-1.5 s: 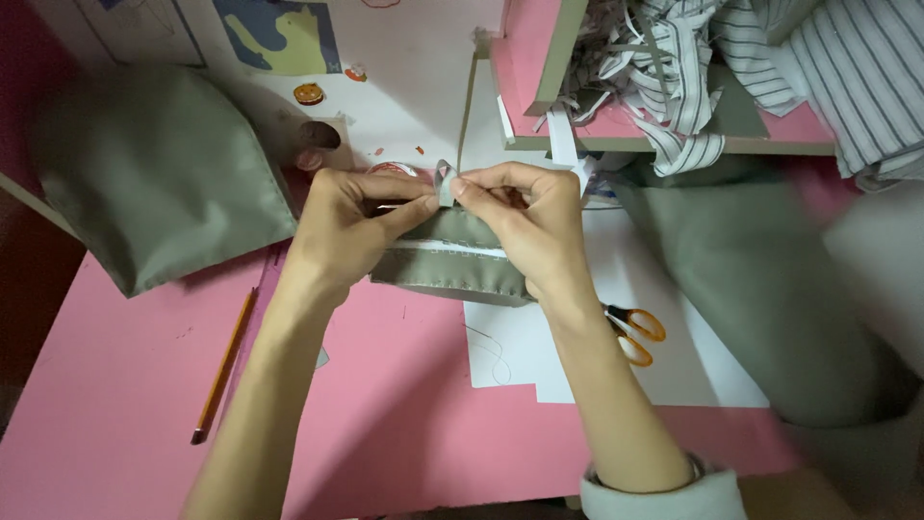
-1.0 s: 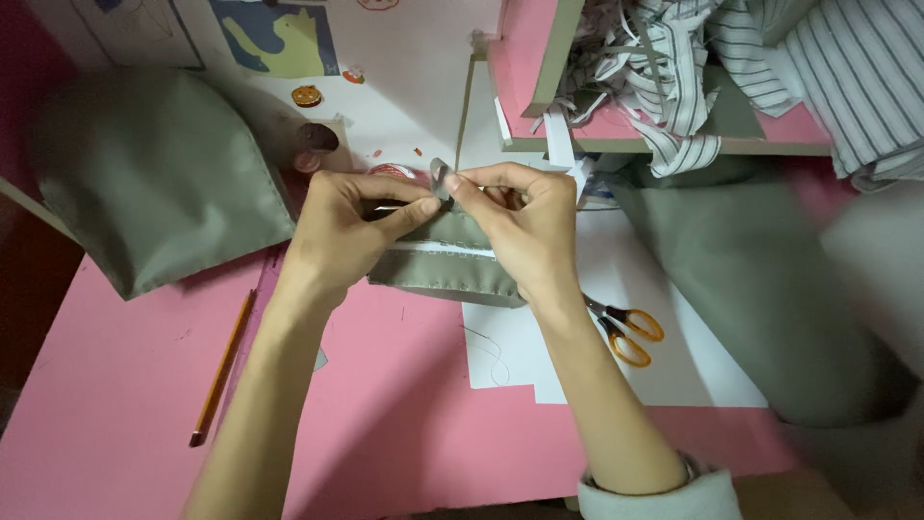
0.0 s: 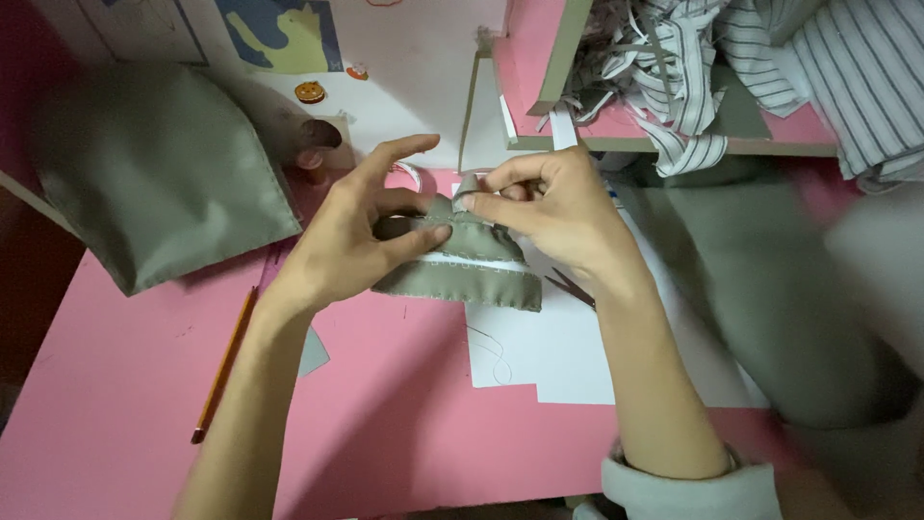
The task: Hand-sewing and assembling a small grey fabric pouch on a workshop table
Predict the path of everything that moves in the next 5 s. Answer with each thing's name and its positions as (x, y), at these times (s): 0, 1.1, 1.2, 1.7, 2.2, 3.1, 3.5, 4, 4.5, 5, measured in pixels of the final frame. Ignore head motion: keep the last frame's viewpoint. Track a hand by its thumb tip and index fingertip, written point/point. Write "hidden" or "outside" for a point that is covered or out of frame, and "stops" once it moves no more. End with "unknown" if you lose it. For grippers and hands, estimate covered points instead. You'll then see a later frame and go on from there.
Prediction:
small grey fabric pouch with zipper and loop: (459, 260) (452, 245) (453, 243) (454, 246) (458, 241) (462, 239) (460, 234) (465, 239) (457, 257) (459, 262)
left hand: (446, 234)/(442, 147) (451, 213)/(433, 128) (452, 210)/(433, 130) (449, 222)/(442, 140) (455, 206)/(450, 152) (453, 202)/(445, 151) (456, 195)/(442, 154) (453, 206)/(420, 164) (453, 227)/(413, 178) (450, 242)/(416, 192)
right hand: (466, 200)/(503, 216) (470, 189)/(470, 187) (471, 191)/(468, 185) (469, 193)/(471, 182) (465, 197)/(471, 187) (498, 169)/(494, 147) (532, 188)/(531, 175) (486, 155)/(441, 144) (477, 180)/(452, 234) (479, 195)/(447, 225)

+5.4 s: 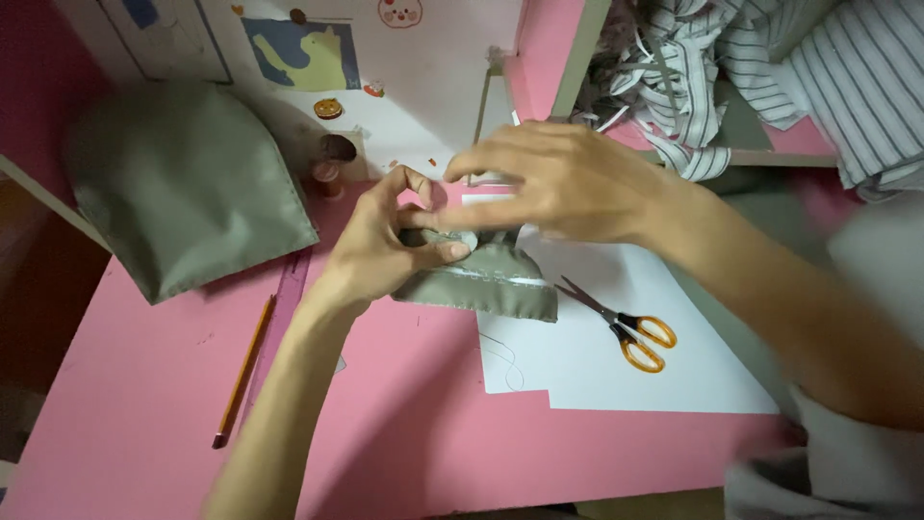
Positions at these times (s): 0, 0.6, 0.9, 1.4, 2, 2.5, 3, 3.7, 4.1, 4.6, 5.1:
small grey fabric pouch with zipper and loop: (479, 274) (472, 298) (477, 276) (489, 255) (487, 259) (484, 250) (485, 248) (486, 250) (482, 246) (489, 237) (482, 236)
left hand: (467, 246)/(425, 210) (461, 272)/(425, 226) (465, 248)/(439, 209) (476, 228)/(443, 199) (474, 229)/(438, 198) (476, 218)/(438, 185) (475, 216)/(441, 189) (480, 225)/(457, 194) (477, 219)/(471, 184) (474, 219)/(487, 184) (478, 213)/(477, 166)
right hand: (497, 190)/(436, 223) (467, 272)/(475, 259) (480, 228)/(483, 230) (506, 224)/(510, 210) (501, 226)/(502, 206) (489, 205)/(485, 186) (494, 217)/(494, 201) (487, 215)/(482, 195) (485, 202)/(488, 189) (510, 190)/(517, 182) (491, 190)/(494, 179)

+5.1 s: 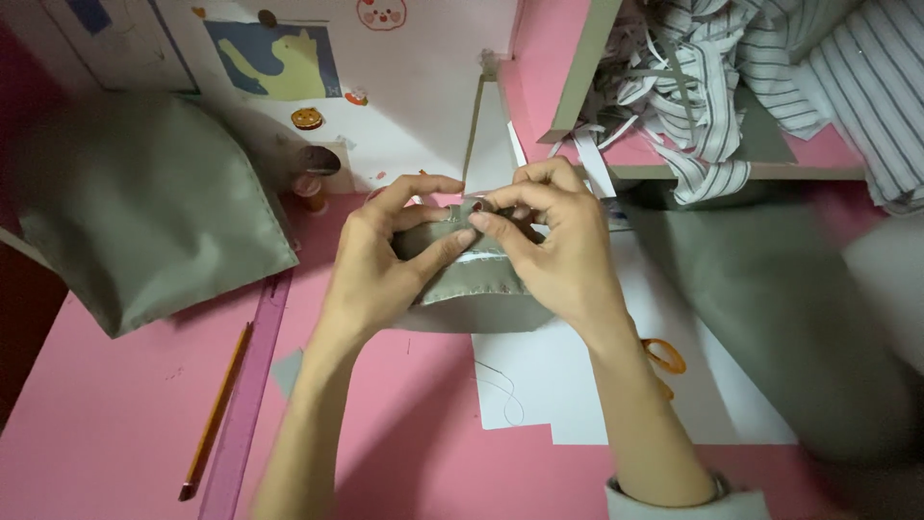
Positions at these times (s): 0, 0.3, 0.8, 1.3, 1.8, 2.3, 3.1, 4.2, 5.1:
left hand: (466, 245)/(464, 192) (464, 230)/(464, 196) (469, 226)/(459, 195) (468, 238)/(469, 208) (472, 239)/(473, 202) (469, 235)/(469, 209) (466, 238)/(466, 215) (471, 231)/(471, 199) (477, 233)/(473, 195)
right hand: (480, 218)/(484, 205) (485, 222)/(490, 211) (483, 213)/(501, 207) (480, 221)/(488, 205) (488, 214)/(496, 202) (500, 227)/(505, 218) (479, 242)/(484, 218) (496, 228)/(505, 211) (496, 230)/(495, 220)

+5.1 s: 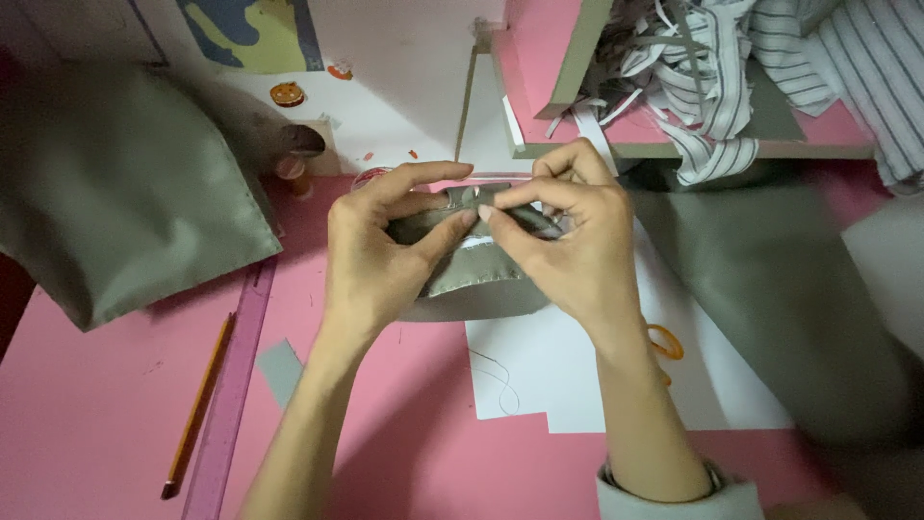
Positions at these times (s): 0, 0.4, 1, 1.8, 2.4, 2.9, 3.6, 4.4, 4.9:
small grey fabric pouch with zipper and loop: (475, 257) (480, 256) (486, 251) (495, 257) (488, 259) (478, 260) (471, 262) (463, 259) (476, 261)
sewing needle with thread: (494, 377) (494, 377) (494, 377) (490, 359) (513, 407) (510, 237) (487, 225) (481, 227) (496, 230)
left hand: (471, 215)/(466, 174) (474, 217)/(457, 179) (467, 211)/(435, 193) (462, 221)/(422, 200) (462, 218)/(419, 206) (458, 215)/(421, 211) (461, 216)/(426, 212) (457, 226)/(429, 217) (463, 221)/(446, 196)
right hand: (491, 211)/(491, 201) (490, 209)/(488, 152) (510, 351)/(511, 346) (516, 362)/(494, 347) (526, 359)/(524, 361) (519, 232)/(518, 234) (497, 229)/(498, 244) (493, 219)/(497, 231) (509, 245)/(508, 254)

